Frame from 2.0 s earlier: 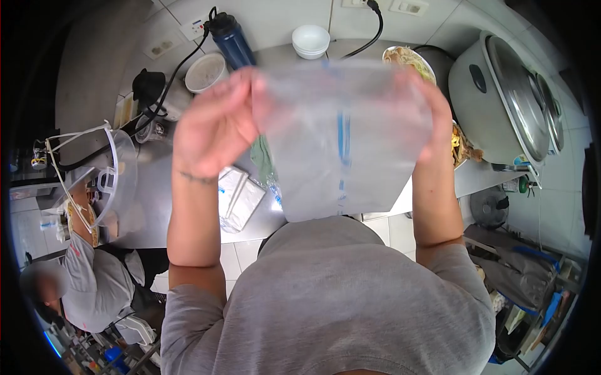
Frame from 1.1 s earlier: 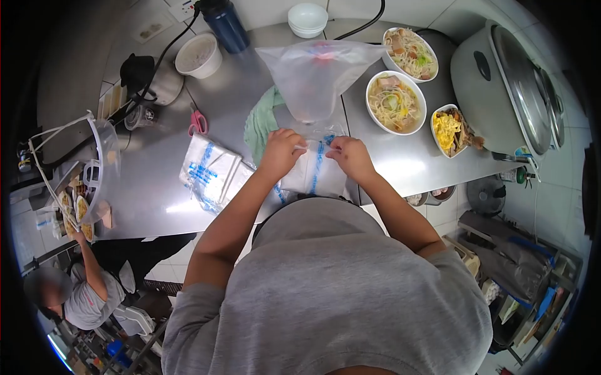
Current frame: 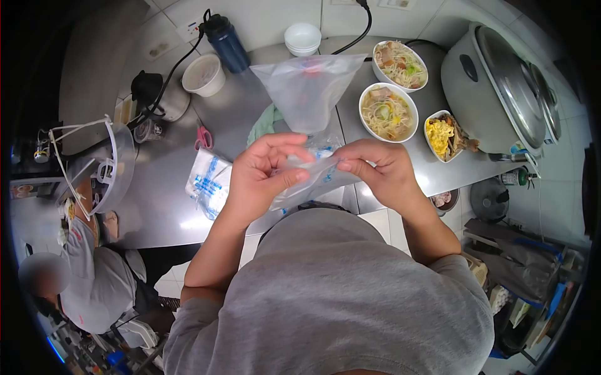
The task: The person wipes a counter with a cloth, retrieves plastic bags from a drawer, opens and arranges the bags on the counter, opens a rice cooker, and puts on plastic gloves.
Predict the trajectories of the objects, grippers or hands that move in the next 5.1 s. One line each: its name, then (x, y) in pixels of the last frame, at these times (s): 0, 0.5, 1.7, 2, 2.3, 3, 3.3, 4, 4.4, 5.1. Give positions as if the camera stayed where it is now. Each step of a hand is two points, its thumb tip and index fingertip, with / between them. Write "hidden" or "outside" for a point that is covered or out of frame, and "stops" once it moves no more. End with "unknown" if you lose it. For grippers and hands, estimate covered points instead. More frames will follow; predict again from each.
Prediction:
green cloth: (264, 123) (264, 123) (264, 123) (264, 123) (264, 123) (264, 123) (264, 123) (270, 136) (239, 130) (247, 132)
clear plastic bag: (315, 180) (319, 181) (307, 172) (313, 174) (312, 197) (295, 193) (341, 126) (312, 93) stops
left hand: (307, 170)/(305, 140) (305, 175)/(304, 156) (285, 135)/(284, 135) (315, 165)/(310, 142) (321, 188)/(320, 162) (249, 146)/(264, 160) (240, 71)/(258, 69) (263, 133)/(259, 133) (223, 113)/(222, 116) (302, 174)/(302, 165)
right hand: (339, 167)/(341, 162) (339, 165)/(339, 162) (326, 134)/(332, 120) (331, 159)/(335, 155) (338, 167)/(341, 165) (365, 175)/(347, 165) (365, 47)/(352, 51) (283, 163)/(285, 152) (275, 152)/(283, 148) (336, 170)/(333, 168)

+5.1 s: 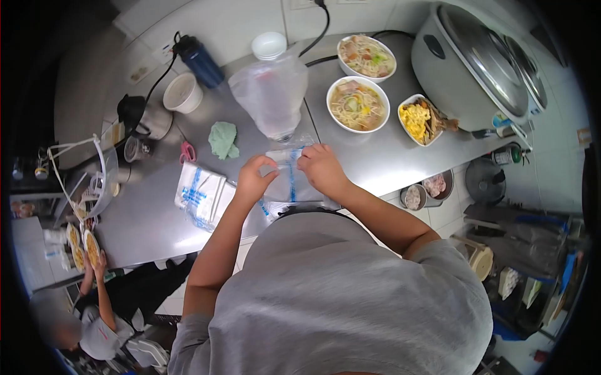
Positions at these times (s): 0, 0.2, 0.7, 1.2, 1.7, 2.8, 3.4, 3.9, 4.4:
clear plastic bag: (291, 173) (293, 173) (291, 211) (302, 130) (284, 94) (261, 99) (261, 99) (261, 99) hidden
clear plastic bag: hidden hidden hidden hidden hidden (286, 178) (267, 204) (289, 204) (274, 103)
left hand: (276, 174)/(275, 165) (273, 171)/(270, 166) (267, 198)/(264, 199) (216, 80)/(224, 80) (253, 110)/(249, 108) (285, 174)/(291, 168) (276, 176)/(268, 160) (242, 156)/(255, 162) (255, 123)/(262, 114)
right hand: (307, 166)/(304, 164) (310, 169)/(304, 167) (303, 214)/(305, 212) (289, 47)/(283, 50) (303, 94)/(300, 97) (299, 153)/(300, 130) (303, 159)/(305, 154) (327, 145)/(319, 158) (299, 96)/(294, 95)

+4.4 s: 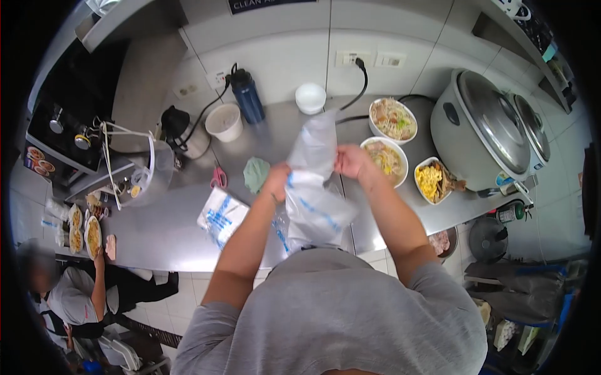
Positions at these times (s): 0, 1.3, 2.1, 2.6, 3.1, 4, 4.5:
clear plastic bag: hidden (314, 245) (318, 209) (323, 158) (320, 143) hidden hidden
clear plastic bag: hidden hidden hidden hidden (309, 204) (328, 174) (318, 144)
left hand: (293, 166)/(299, 160) (329, 213)/(325, 186) (282, 164)/(285, 173) (298, 170)/(301, 174) (309, 175)/(307, 166) (275, 118)/(285, 118) (282, 164)/(284, 165)
right hand: (334, 149)/(330, 148) (346, 212)/(346, 209) (373, 151)/(362, 151) (333, 158)/(330, 159) (329, 191)/(333, 183) (354, 122)/(342, 122) (345, 161)/(348, 160)

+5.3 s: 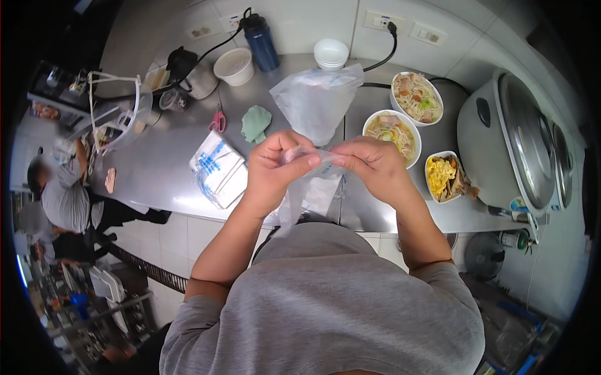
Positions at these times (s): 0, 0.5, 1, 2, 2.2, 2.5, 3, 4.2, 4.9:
clear plastic bag: (302, 183) (317, 150) (318, 103) (319, 96) (319, 96) (319, 96) hidden hidden hidden
clear plastic bag: hidden hidden hidden (288, 195) (328, 170) (344, 199) (326, 107) (312, 101) (312, 101)
clear plastic bag: hidden hidden hidden hidden hidden hidden hidden (306, 176) (299, 187)
left hand: (315, 159)/(302, 160) (262, 84)/(271, 88) (286, 122)/(286, 125) (272, 127)/(280, 135) (306, 101)/(307, 116) (301, 151)/(301, 164) (290, 102)/(293, 103) (293, 167)/(292, 150) (296, 171)/(295, 162)
right hand: (338, 160)/(342, 157) (367, 76)/(358, 76) (343, 113)/(343, 113) (390, 154)/(376, 157) (391, 113)/(363, 102) (381, 140)/(364, 140) (355, 97)/(348, 99) (319, 174)/(325, 167) (313, 173)/(313, 170)

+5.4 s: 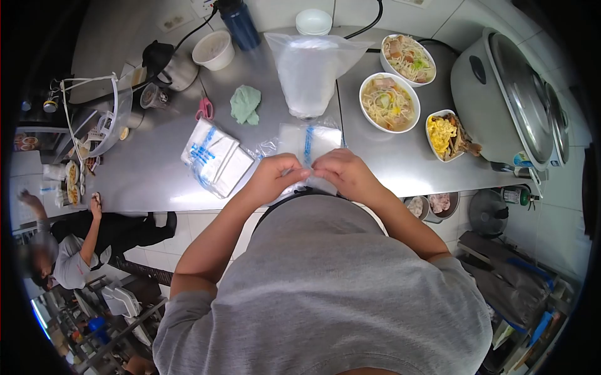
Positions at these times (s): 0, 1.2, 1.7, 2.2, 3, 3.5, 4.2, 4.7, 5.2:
white bowl of noodle soup: (389, 102) (389, 102) (389, 102) (389, 102) (389, 102) (389, 102) (389, 102) (389, 102) (377, 92)
bottle with red cap: (308, 92) (308, 92) (308, 92) (308, 92) (308, 92) (308, 92) (308, 92) (308, 92) (292, 83)
clear plastic bag: (306, 183) (296, 173) (291, 145) (281, 143) (315, 162) (337, 195) (357, 76) (291, 68) (278, 57)
left hand: (306, 175)/(300, 177) (259, 134)/(293, 152) (267, 140)/(276, 130) (252, 146)/(258, 133) (305, 144)/(298, 140) (332, 145)/(344, 148) (252, 3)/(276, 2) (269, 88)/(250, 79) (309, 90)/(278, 76)
right hand: (319, 175)/(320, 171) (347, 123)/(341, 129) (372, 135)/(318, 135) (327, 139)/(323, 120) (326, 144)/(330, 141) (365, 193)/(357, 187) (396, 16)/(372, 7) (355, 107)/(355, 106) (390, 118)/(395, 110)

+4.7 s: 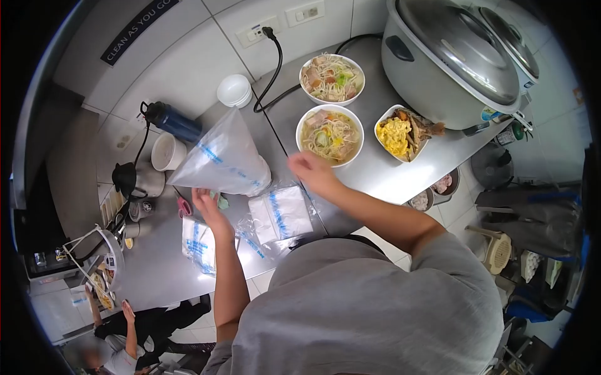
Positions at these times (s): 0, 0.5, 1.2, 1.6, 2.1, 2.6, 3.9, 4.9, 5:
green cloth: (221, 201) (221, 201) (221, 201) (221, 201) (221, 201) (246, 203) (283, 212) (283, 212) hidden
pack of plastic bags with blue stripe: (279, 214) (279, 214) (284, 212) (287, 233) (244, 240) (204, 251) (204, 231) (215, 223) (215, 223)
pack of plastic bags with blue label: (199, 244) (199, 244) (199, 244) (199, 244) (199, 244) (199, 244) (231, 230) stops
white bowl of noodle soup: (330, 136) (313, 133) (281, 111) stops
dish of egg and fried fish: (402, 133) (402, 133) (402, 133) (399, 134) (349, 148) stops
bottle with red cap: (242, 172) (233, 167) (210, 167) stops
clear plastic bag: (224, 157) (208, 155) (184, 156) stops
left hand: (212, 189)/(198, 181) (249, 167)/(219, 167) (282, 212)/(263, 185) (276, 226)/(271, 214) (233, 254)/(225, 242) (199, 254)/(186, 238) (196, 231)/(193, 213) (284, 209)/(274, 190) (326, 185)/(320, 168)
right hand: (291, 167)/(292, 164) (333, 155)/(339, 139) (384, 174)/(380, 175) (404, 160)/(398, 157) (300, 195)/(295, 188) (251, 228)/(240, 214) (342, 167)/(351, 161) (479, 101)/(466, 87) (497, 48)/(497, 35)

